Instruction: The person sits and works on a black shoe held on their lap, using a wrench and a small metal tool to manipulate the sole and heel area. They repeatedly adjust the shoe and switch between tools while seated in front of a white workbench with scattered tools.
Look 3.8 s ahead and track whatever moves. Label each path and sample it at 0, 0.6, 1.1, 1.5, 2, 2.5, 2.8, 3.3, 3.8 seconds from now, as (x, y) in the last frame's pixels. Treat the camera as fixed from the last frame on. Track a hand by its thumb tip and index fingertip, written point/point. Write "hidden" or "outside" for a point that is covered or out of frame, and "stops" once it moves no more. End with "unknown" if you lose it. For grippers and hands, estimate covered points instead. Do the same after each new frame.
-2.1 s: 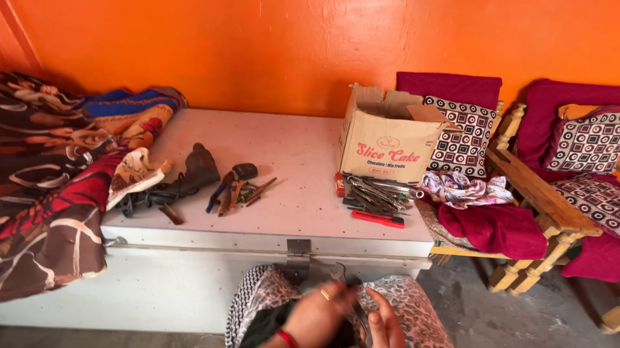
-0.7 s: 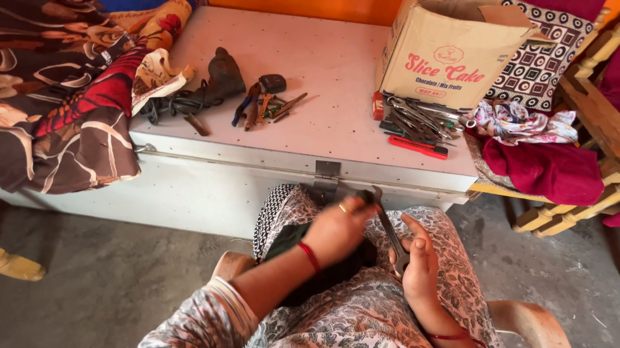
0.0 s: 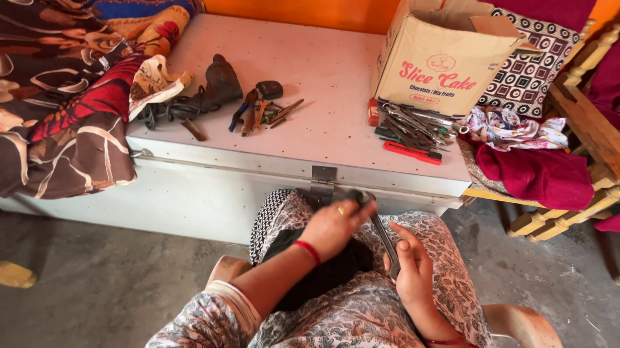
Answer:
black cloth: (320, 269) (333, 261) (313, 263) (312, 269) (324, 252) (316, 250) (320, 259) (334, 245) (337, 256)
large dark wrench: (384, 237) (374, 222) (380, 230) (393, 241) (388, 227) (386, 221) (383, 228) (387, 223) (388, 226)
left hand: (349, 223)/(371, 207) (362, 211)/(373, 207) (378, 241)/(381, 229) (368, 258)/(371, 247) (328, 192)/(329, 173) (366, 229)/(389, 213) (359, 232)/(377, 212) (337, 193)/(337, 164) (349, 204)/(361, 188)
right hand: (404, 242)/(391, 226) (375, 251)/(380, 230) (383, 225)/(381, 221) (414, 224)/(407, 228) (402, 241)/(400, 226) (398, 246)/(397, 229) (391, 247)/(390, 229) (406, 240)/(399, 226) (405, 242)/(397, 228)

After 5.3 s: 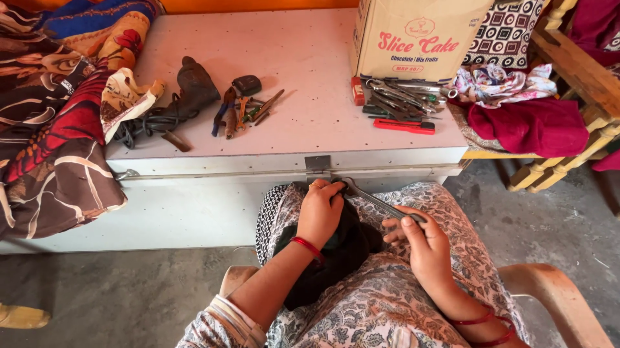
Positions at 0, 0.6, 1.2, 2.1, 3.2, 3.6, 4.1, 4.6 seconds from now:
black cloth: (334, 249) (336, 246) (336, 240) (325, 248) (321, 241) (306, 248) (326, 254) (327, 249)
large dark wrench: (382, 204) (386, 203) (386, 202) (354, 219) (371, 204) (373, 215) (371, 210) (375, 202)
left hand: (339, 195)/(343, 185) (339, 195)/(344, 190) (334, 180)/(337, 182) (310, 164)/(318, 185) (292, 164)/(303, 176) (358, 217)/(362, 199) (346, 207)/(359, 190) (326, 185)/(328, 168)
right hand: (406, 219)/(396, 208) (419, 212)/(407, 208) (424, 211)/(409, 211) (374, 240)/(368, 223) (395, 223)/(378, 225) (381, 234)/(376, 227) (380, 235)/(376, 222) (384, 232)/(382, 217)

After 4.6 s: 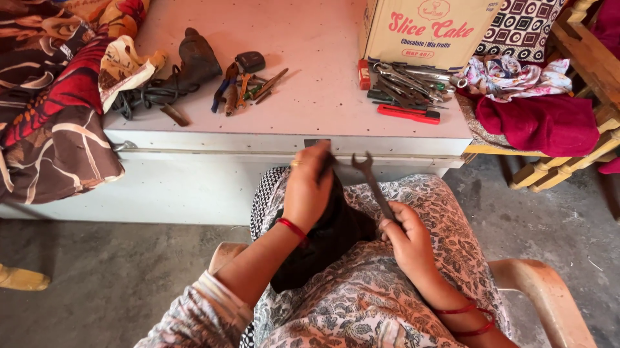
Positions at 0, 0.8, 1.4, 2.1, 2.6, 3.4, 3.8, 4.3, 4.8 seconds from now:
black cloth: (325, 237) (312, 227) (309, 227) (305, 230) (317, 248) (310, 234) (307, 237) (327, 234) (301, 224)
large dark wrench: (377, 191) (394, 200) (405, 201) (405, 204) (369, 223) (374, 203) (382, 205) (391, 197) (378, 199)
left hand: (327, 172)/(330, 154) (394, 215)/(392, 211) (395, 217)/(385, 218) (388, 217)/(376, 212) (357, 181)/(349, 185) (394, 238)/(408, 210) (357, 195)/(370, 181) (324, 175)/(333, 167) (377, 220)/(401, 204)
right hand: (385, 222)/(384, 207) (405, 199)/(398, 194) (424, 189)/(415, 187) (429, 198)/(423, 193) (374, 228)/(374, 228) (421, 207)/(404, 218) (408, 212)/(398, 214) (427, 206)/(412, 213) (419, 206)/(405, 219)

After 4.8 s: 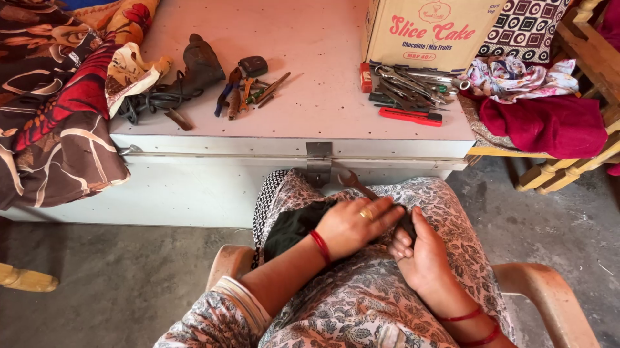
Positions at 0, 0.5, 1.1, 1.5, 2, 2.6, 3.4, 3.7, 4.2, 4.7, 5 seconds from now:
black cloth: (300, 227) (295, 233) (303, 234) (328, 237) (327, 236) (335, 237) (339, 232) (328, 247) (306, 232) (308, 231) (334, 244)
large dark wrench: (378, 203) (385, 204) (393, 204) (383, 201) (384, 202) (377, 197) (370, 199) (371, 195) (399, 215) (408, 219) (395, 203)
left hand: (375, 225)/(399, 209) (370, 218)/(397, 200) (356, 201)/(368, 178) (330, 175)/(335, 156) (352, 187)/(357, 180) (362, 192)/(369, 196) (354, 184)/(364, 186) (371, 197)/(375, 193) (393, 231)/(391, 218) (378, 231)/(382, 222) (347, 189)/(349, 175)
right hand: (418, 211)/(404, 223) (420, 209)/(406, 222) (421, 210)/(409, 216) (417, 214)/(403, 217) (419, 216)/(405, 218) (395, 221)/(393, 213) (385, 224)/(383, 223) (408, 212)/(401, 202) (406, 209)/(402, 206) (437, 199)/(424, 207) (430, 206)/(421, 205)

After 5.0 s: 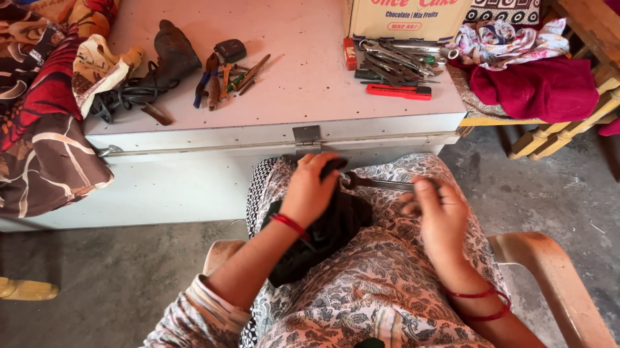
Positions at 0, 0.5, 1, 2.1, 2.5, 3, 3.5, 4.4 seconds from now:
black cloth: (325, 230) (318, 233) (301, 231) (322, 232) (321, 232) (318, 227) (321, 214) (330, 244)
large dark wrench: (386, 184) (380, 185) (379, 188) (377, 179) (374, 183) (380, 177) (347, 187) (386, 131)
left hand: (335, 173)/(336, 158) (338, 175)/(355, 158) (347, 187)/(365, 168) (330, 176)/(345, 159) (331, 180)/(343, 166) (312, 168)/(322, 153) (306, 148)/(318, 146) (295, 184)/(298, 178)
right hand: (421, 185)/(412, 184) (399, 199)/(399, 193) (397, 198)/(398, 193) (412, 191)/(406, 192) (407, 194)/(402, 194) (416, 189)/(409, 188) (361, 220)/(356, 220) (411, 157)/(404, 156)

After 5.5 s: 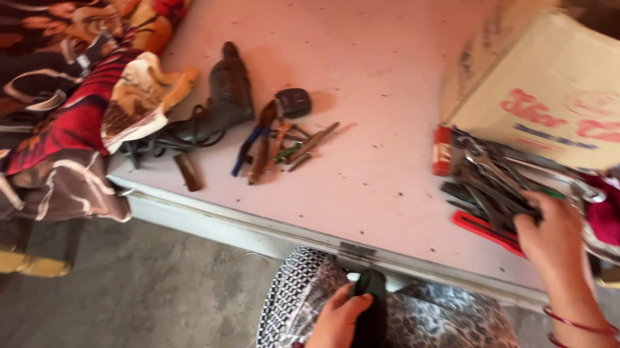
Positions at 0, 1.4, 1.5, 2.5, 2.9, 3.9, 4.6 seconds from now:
black cloth: (370, 309) (432, 320) (432, 318) (355, 275) (335, 266) (340, 260) (345, 263)
small silver wrench: (278, 142) (278, 142) (360, 161) (394, 192) (383, 207) (389, 208) (385, 211)
left hand: (365, 299)/(369, 285) (425, 334)/(426, 330) (427, 319)/(432, 317) (385, 218)/(402, 197) (353, 208)/(360, 200) (367, 221)/(385, 199) (340, 202)/(349, 180)
right hand: (522, 214)/(525, 196) (368, 163)/(366, 166) (368, 165)/(370, 167) (420, 189)/(393, 205) (395, 206)/(373, 210) (400, 211)/(386, 224) (387, 229)/(378, 222)

